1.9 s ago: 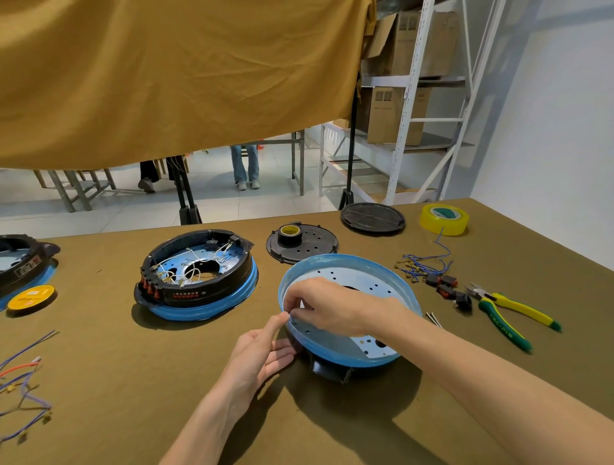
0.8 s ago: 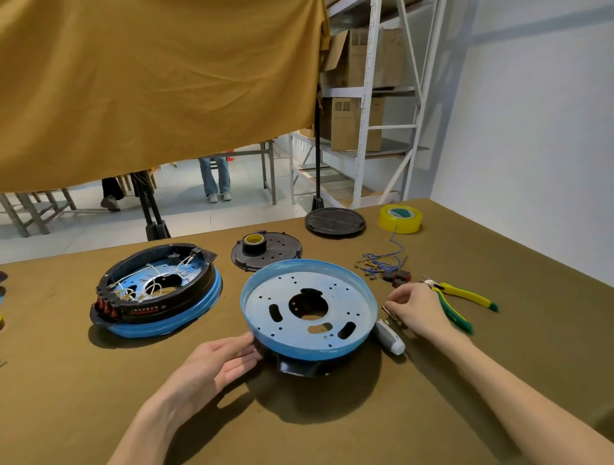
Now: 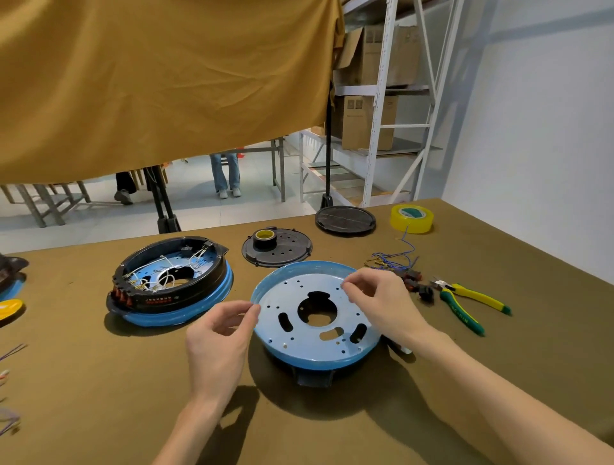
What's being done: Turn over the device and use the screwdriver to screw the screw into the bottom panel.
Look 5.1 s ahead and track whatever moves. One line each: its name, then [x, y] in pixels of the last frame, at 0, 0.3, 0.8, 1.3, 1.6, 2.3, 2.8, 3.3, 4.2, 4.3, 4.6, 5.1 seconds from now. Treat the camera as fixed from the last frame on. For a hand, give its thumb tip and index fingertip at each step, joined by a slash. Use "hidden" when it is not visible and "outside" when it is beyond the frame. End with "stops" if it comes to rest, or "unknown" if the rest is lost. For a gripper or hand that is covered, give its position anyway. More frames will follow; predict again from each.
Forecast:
blue perforated round metal panel: [319, 313] [319, 313] [319, 313] [318, 314] [318, 313] [316, 315] [314, 314] [313, 312] [301, 267] [310, 248] [322, 236] [350, 225]
black plastic housing ring: [316, 375] [316, 375] [316, 375] [333, 375] [339, 372] [352, 382] [358, 380] [355, 372] [304, 293] [305, 276] [308, 267] [321, 260]
gray-handled screwdriver: [400, 346] [400, 346] [400, 346] [400, 346] [399, 332] [434, 267] [404, 257] [413, 251] [374, 269] [376, 254] [384, 244] [410, 225]
small silver sleeve nut: hidden [283, 320] [303, 320] [398, 307] hidden hidden hidden hidden hidden hidden hidden hidden
left hand: [258, 310]/[255, 305] [273, 314]/[276, 308] [298, 323]/[299, 317] [330, 365]/[317, 352] [333, 364]/[318, 352] [378, 367]/[356, 346] [378, 346]/[368, 321] [363, 360]/[368, 342] [279, 314]/[280, 305] [297, 318]/[297, 312] [323, 298]/[331, 277] [348, 275]/[343, 240]
right hand: [344, 284]/[340, 288] [283, 323]/[276, 313] [308, 312]/[306, 311] [399, 303]/[399, 303] [382, 321]/[391, 317] [433, 233]/[422, 253] [386, 224]/[384, 241] [391, 222]/[395, 237] [334, 287]/[345, 284] [334, 273]/[349, 272] [340, 259]/[356, 257] [360, 233]/[383, 243]

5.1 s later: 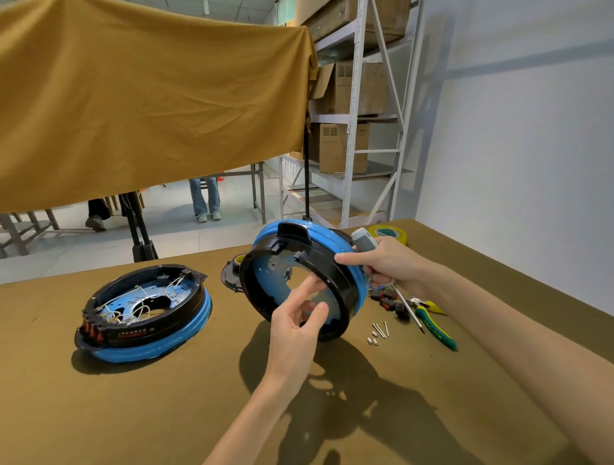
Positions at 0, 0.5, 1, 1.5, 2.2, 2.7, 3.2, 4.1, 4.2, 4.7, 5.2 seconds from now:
blue perforated round metal panel: [324, 249] [311, 267] [289, 311] [279, 317] [337, 369] [339, 372] stops
black plastic housing ring: [297, 285] [288, 291] [254, 319] [247, 369] [331, 436] [331, 446] [336, 452] stops
gray-handled screwdriver: [372, 252] [333, 257] [277, 282] [309, 281] [304, 281] [286, 288] [258, 295] [268, 298] stops
long silver screw: hidden hidden hidden [245, 338] [269, 355] [269, 355] [270, 366] stops
left hand: [324, 298]/[318, 265] [284, 295]/[277, 284] [274, 309]/[239, 294] [231, 316]/[232, 321] [269, 341]/[276, 363] [264, 343]/[274, 367] [270, 351]/[263, 367] [268, 356]/[250, 364] stops
right hand: [335, 257]/[356, 266] [302, 265]/[322, 272] [247, 297]/[269, 297] [281, 291]/[302, 299] [300, 236]/[292, 255] [285, 249]/[278, 266] [238, 266]/[240, 273] [256, 248]/[252, 268] [261, 246]/[244, 275] [262, 244]/[247, 265] [267, 237]/[243, 267]

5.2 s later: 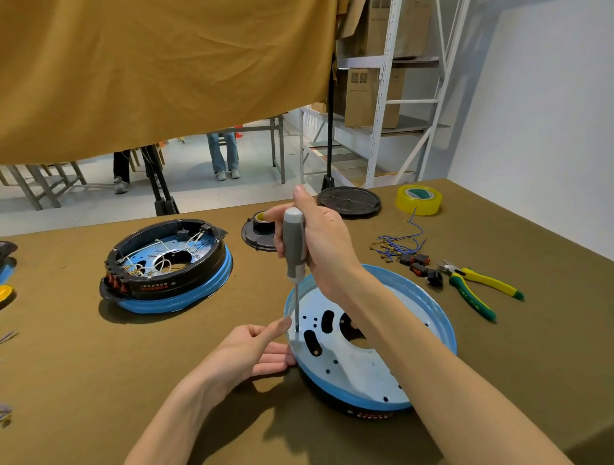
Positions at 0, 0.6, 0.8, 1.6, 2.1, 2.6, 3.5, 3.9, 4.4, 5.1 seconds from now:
right hand: [295, 189]/[267, 222] [289, 201]/[280, 209] [305, 197]/[305, 220] [289, 260]/[270, 235] [264, 261]/[275, 238] [263, 246]/[294, 229] [295, 261]/[273, 242] [296, 258]/[273, 237] [293, 270]/[268, 243] [283, 248]/[284, 234]

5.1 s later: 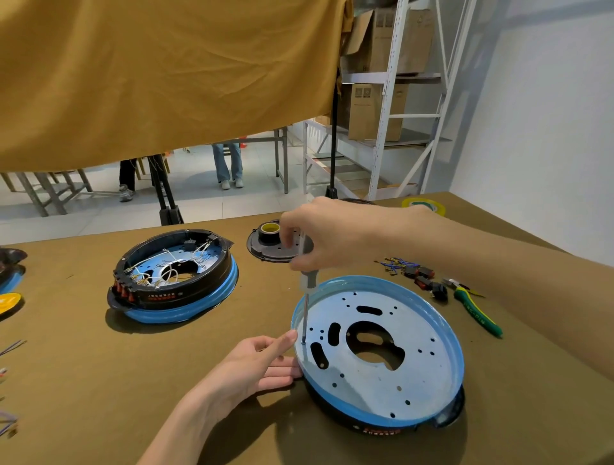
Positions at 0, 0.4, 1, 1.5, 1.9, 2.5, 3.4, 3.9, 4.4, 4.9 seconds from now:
blue perforated round metal panel: [378, 350] [378, 350] [377, 349] [378, 349] [374, 348] [302, 326] [304, 323] [327, 325] [341, 318] [395, 289]
black plastic housing ring: [378, 430] [377, 431] [378, 430] [378, 431] [374, 428] [310, 400] [311, 393] [321, 396] [325, 360] [350, 317]
gray-handled screwdriver: [309, 274] [309, 278] [306, 272] [309, 278] [321, 265] [411, 278] [381, 325] stops
left hand: [297, 332]/[286, 339] [298, 334]/[286, 339] [298, 332]/[287, 339] [299, 334]/[289, 340] [299, 328]/[280, 336] [228, 308]/[249, 322] [231, 304]/[250, 319] [259, 313]/[264, 329] [269, 326]/[276, 319] [314, 254]/[317, 245]
right hand: [292, 261]/[293, 247] [287, 260]/[290, 247] [281, 273]/[290, 244] [282, 254]/[298, 238] [291, 240]/[316, 242] [402, 277]/[398, 278] [324, 281]/[325, 283] [252, 320]/[259, 321] [287, 286]/[280, 285] [361, 248]/[356, 239]

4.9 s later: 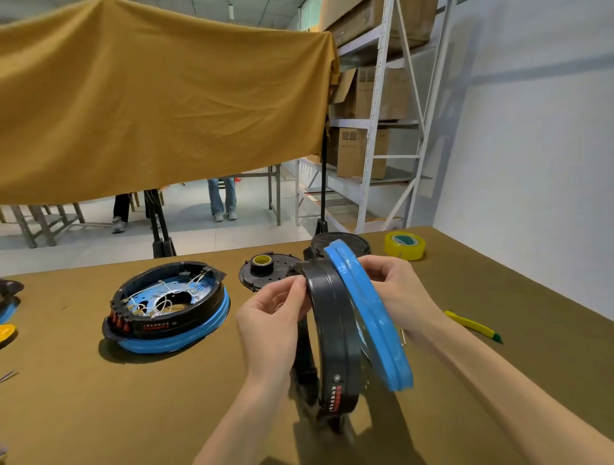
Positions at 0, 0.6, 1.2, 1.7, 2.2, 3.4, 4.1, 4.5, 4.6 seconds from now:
blue perforated round metal panel: [370, 314] [333, 325] [299, 346] [297, 343] [315, 379] [320, 366] [326, 361] [328, 369] [330, 372]
black plastic housing ring: [331, 340] [296, 347] [268, 358] [255, 362] [261, 323] [274, 313] [276, 307] [271, 341] [274, 340]
long silver screw: hidden hidden hidden hidden [316, 303] [404, 335] [406, 337] stops
left hand: [299, 283]/[302, 276] [255, 284]/[263, 283] [265, 270]/[255, 281] [292, 298]/[258, 272] [271, 300]/[275, 285] [274, 296]/[275, 278] [282, 289]/[282, 272] [292, 286]/[280, 270] [296, 287]/[283, 268]
right hand: [341, 278]/[336, 270] [302, 282]/[298, 272] [289, 273]/[288, 274] [301, 264]/[298, 270] [325, 294]/[320, 302] [404, 342]/[402, 341] [310, 288]/[301, 319] [306, 257]/[307, 313] [302, 259]/[310, 310]

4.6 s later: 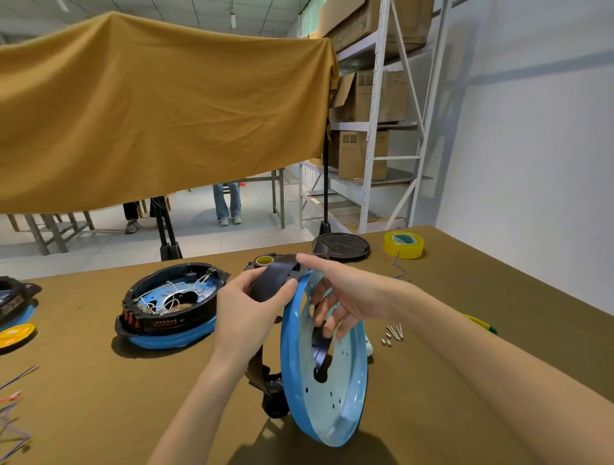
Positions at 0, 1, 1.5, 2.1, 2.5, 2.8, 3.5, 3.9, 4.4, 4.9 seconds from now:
blue perforated round metal panel: [324, 358] [317, 286] [310, 303] [305, 297] stops
black plastic housing ring: [273, 331] [234, 312] [258, 303] [289, 347] [282, 329] [286, 331] [306, 343] [306, 324] [259, 327] [274, 342]
small silver sleeve nut: hidden hidden hidden hidden hidden hidden hidden [305, 386] [354, 358] [393, 336]
left hand: [293, 281]/[280, 265] [234, 294]/[215, 275] [281, 308]/[257, 273] [331, 387]/[332, 352] [343, 368]/[337, 348] [335, 375]/[340, 364] [342, 376]/[336, 337] [303, 324]/[298, 298] [218, 294]/[215, 300] [225, 317]/[227, 318]
right hand: [298, 256]/[308, 304] [343, 274]/[333, 265] [329, 331]/[333, 345] [325, 342]/[336, 348] [337, 344]/[328, 317] [342, 340]/[335, 302] [359, 346]/[346, 323] [320, 369]/[318, 356] [332, 347]/[329, 344] [398, 335]/[396, 335]

